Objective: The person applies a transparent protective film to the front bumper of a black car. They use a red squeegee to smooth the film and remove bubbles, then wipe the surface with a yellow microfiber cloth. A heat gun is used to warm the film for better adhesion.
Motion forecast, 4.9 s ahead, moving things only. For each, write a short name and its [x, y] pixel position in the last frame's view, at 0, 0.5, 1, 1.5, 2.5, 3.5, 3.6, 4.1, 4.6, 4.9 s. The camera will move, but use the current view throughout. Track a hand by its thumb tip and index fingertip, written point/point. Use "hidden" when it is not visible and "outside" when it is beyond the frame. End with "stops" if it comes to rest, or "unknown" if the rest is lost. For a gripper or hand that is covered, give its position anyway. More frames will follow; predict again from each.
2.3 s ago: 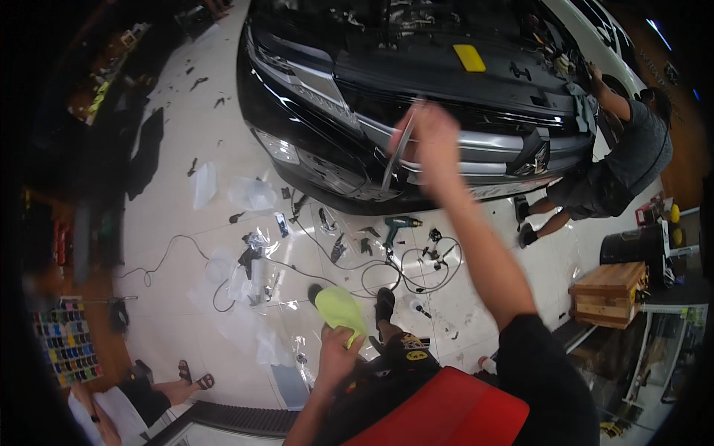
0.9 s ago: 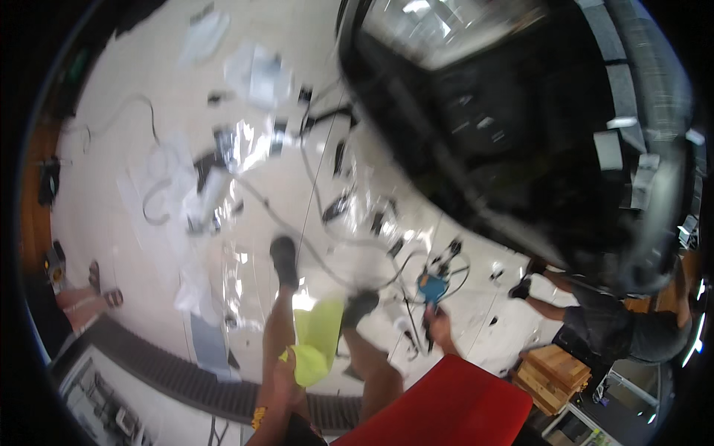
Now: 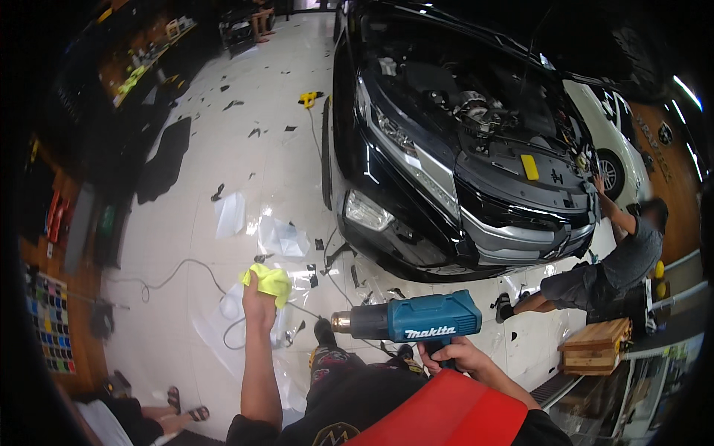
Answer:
yellow microfiber cloth: [269, 283] [287, 247] [298, 217] [301, 178] [316, 148] [305, 159] [306, 155] [305, 149] [321, 139] [335, 132]
teal Makita heat gun: [422, 319] [387, 301] [402, 291] [378, 286] [451, 283] [377, 155] [370, 156] [366, 147] [416, 189] [414, 208]
left hand: [248, 273]/[262, 268] [238, 231]/[254, 228] [285, 176]/[293, 181] [284, 159]/[298, 165] [314, 135]/[324, 143] [312, 153]/[323, 157] [314, 149]/[325, 153] [298, 146]/[310, 151] [360, 129]/[359, 123] [373, 119]/[371, 113]
right hand: [434, 357]/[424, 351] [398, 333]/[392, 325] [398, 309]/[395, 301] [341, 290]/[349, 278] [340, 272]/[355, 253] [335, 145]/[343, 126] [333, 140]/[342, 122] [332, 140]/[341, 122] [348, 196]/[355, 172] [333, 183]/[341, 170]

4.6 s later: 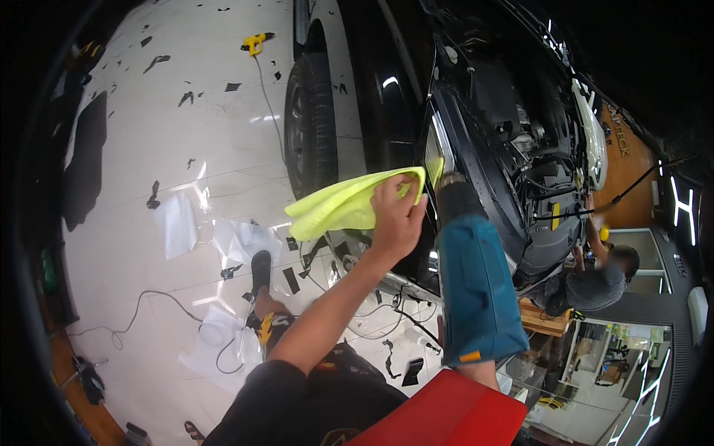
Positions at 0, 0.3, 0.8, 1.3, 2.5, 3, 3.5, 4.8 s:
yellow microfiber cloth: [348, 203] [364, 180] [351, 178] [360, 178] [365, 164] [354, 162] [348, 164] [363, 171]
teal Makita heat gun: [476, 281] [473, 293] [456, 252] [479, 272] [492, 235] [480, 216] [464, 236] [438, 321]
left hand: [421, 200]/[415, 182] [435, 176]/[428, 158] [412, 184]/[407, 166] [437, 182]/[432, 162] [436, 159]/[430, 138] [419, 176]/[419, 156] [404, 173]/[402, 160] [417, 198]/[415, 179]
right hand: [432, 337]/[441, 309] [422, 339]/[431, 320] [416, 305]/[417, 302] [429, 317]/[434, 310] [438, 290]/[442, 274] [436, 272]/[442, 254] [427, 285]/[435, 268] [397, 351]/[395, 349]

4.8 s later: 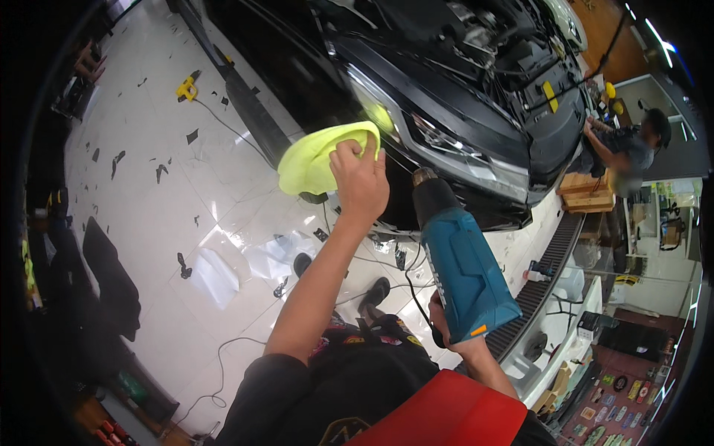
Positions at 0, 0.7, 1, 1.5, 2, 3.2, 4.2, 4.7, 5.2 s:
yellow microfiber cloth: [318, 158] [374, 182] [405, 197] [464, 221] [483, 229] [458, 228] [479, 208] [470, 212] [472, 207]
teal Makita heat gun: [462, 265] [481, 287] [490, 284] [515, 270] [541, 314] [523, 341] [558, 252] [568, 252] [570, 253]
left hand: [383, 154]/[373, 136] [422, 184]/[408, 170] [445, 194]/[432, 181] [493, 211]/[496, 195] [493, 215]/[496, 201] [462, 208]/[473, 192] [488, 224]/[496, 220] [500, 229]/[505, 219] [483, 217]/[504, 203]
right hand: [432, 311]/[430, 310] [462, 319]/[462, 311] [474, 315]/[474, 306] [499, 291]/[502, 277] [531, 327]/[525, 315] [515, 351]/[511, 343] [565, 279]/[545, 258] [576, 282]/[554, 258] [575, 285]/[554, 258]

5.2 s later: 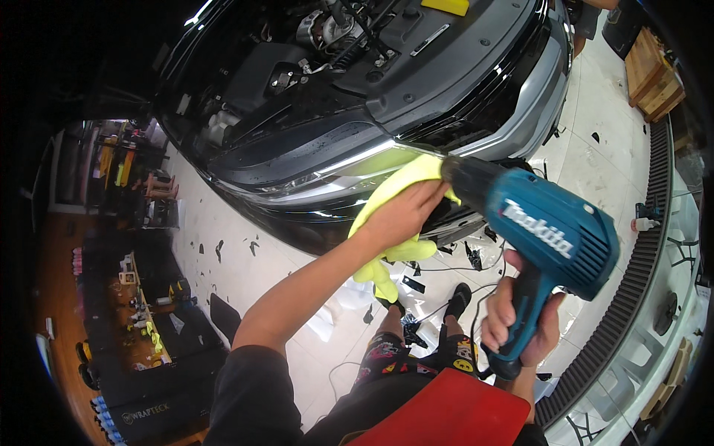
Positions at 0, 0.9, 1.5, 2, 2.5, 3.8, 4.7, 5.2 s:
yellow microfiber cloth: [390, 212] [389, 214] [360, 233] [364, 220] [327, 233] [243, 207] [319, 229] [315, 226]
teal Makita heat gun: [544, 225] [575, 240] [580, 299] [511, 211] [489, 239] [484, 401] [515, 206] [509, 204]
left hand: [424, 213]/[444, 183] [410, 197]/[442, 162] [349, 226]/[369, 198] [377, 204]/[391, 160] [305, 209]/[312, 180] [244, 192]/[228, 177] [334, 208]/[328, 187] [349, 214]/[349, 192]
right hand: [568, 288]/[511, 245] [585, 313]/[546, 261] [579, 350]/[558, 314] [526, 285]/[472, 231] [501, 324]/[458, 262] [438, 439]/[468, 393] [533, 315]/[480, 248] [524, 303]/[477, 230]

